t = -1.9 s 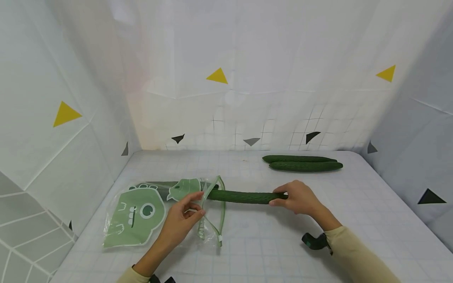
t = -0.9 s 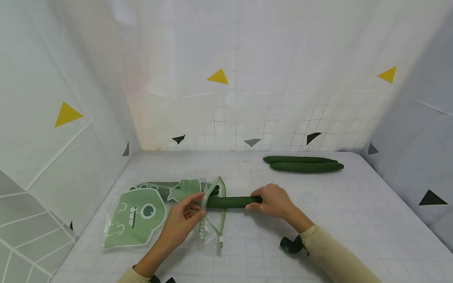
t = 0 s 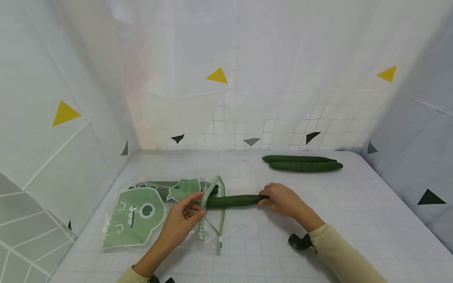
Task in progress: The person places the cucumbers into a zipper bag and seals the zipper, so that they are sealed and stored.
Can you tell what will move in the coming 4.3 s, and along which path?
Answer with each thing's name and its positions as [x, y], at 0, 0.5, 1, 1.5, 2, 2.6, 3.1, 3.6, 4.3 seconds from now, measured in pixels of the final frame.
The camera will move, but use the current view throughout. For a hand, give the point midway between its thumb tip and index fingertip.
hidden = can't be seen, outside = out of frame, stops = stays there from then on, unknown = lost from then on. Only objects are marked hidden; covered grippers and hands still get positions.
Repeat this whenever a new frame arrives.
green cucumber: [225, 201] [217, 203] [210, 205] stops
right hand: [264, 202] [252, 204] [242, 207] [234, 208] [225, 208] [217, 209] [210, 204] [230, 200] [287, 175]

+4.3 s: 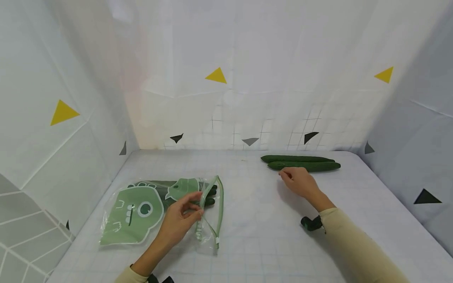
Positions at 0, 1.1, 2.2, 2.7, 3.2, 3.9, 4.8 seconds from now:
green cucumber: [304, 166] [304, 167] [303, 169] [302, 172] [297, 175] [277, 181] [248, 201]
right hand: [285, 175] [330, 167] [328, 174] [328, 178] [321, 178] [302, 185] [277, 201]

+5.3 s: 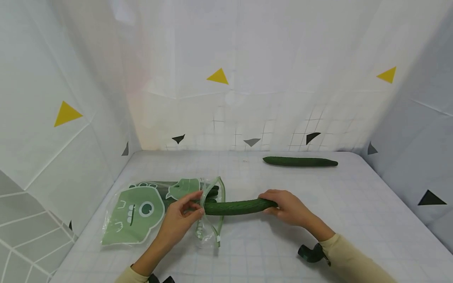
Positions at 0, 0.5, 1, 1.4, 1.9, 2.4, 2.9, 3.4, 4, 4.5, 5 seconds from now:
green cucumber: [234, 208] [220, 212] [212, 213] [209, 213] [209, 214] [210, 214] [209, 214] [209, 212] [209, 210] stops
right hand: [265, 206] [250, 209] [241, 212] [234, 212] [236, 211] [247, 213] [242, 211] [230, 212] [215, 212] [214, 210] [219, 207]

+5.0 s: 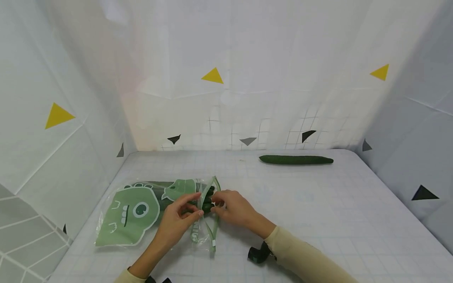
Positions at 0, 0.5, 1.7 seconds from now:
right hand: [216, 207] [251, 186] [307, 158]

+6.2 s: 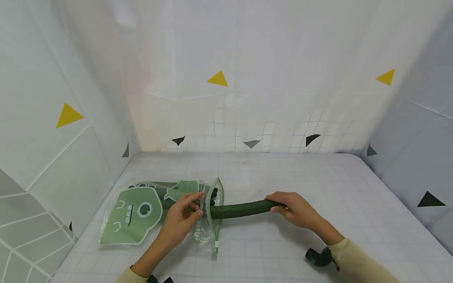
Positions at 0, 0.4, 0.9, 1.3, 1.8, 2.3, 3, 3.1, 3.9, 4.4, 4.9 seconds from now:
green cucumber: [240, 210] [236, 211] [231, 215] [216, 218] [206, 221] [205, 223] [205, 223] [204, 224] [204, 225] [205, 225] hidden
right hand: [272, 205] [269, 206] [262, 208] [243, 213] [225, 217] [239, 222] [239, 221] [236, 221] [219, 221] [221, 219] [222, 183]

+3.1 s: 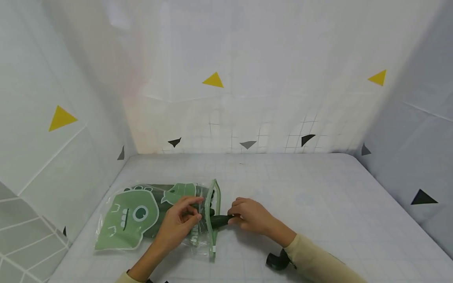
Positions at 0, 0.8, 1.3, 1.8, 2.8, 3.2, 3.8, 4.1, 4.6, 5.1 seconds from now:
left hand: [207, 207] [207, 207] [207, 208] [209, 209] [217, 231] [219, 237] [214, 259] stops
right hand: [233, 222] [216, 223] [218, 221] [219, 184] [220, 186] [222, 188] [221, 212] [220, 236] [217, 251] [217, 251]

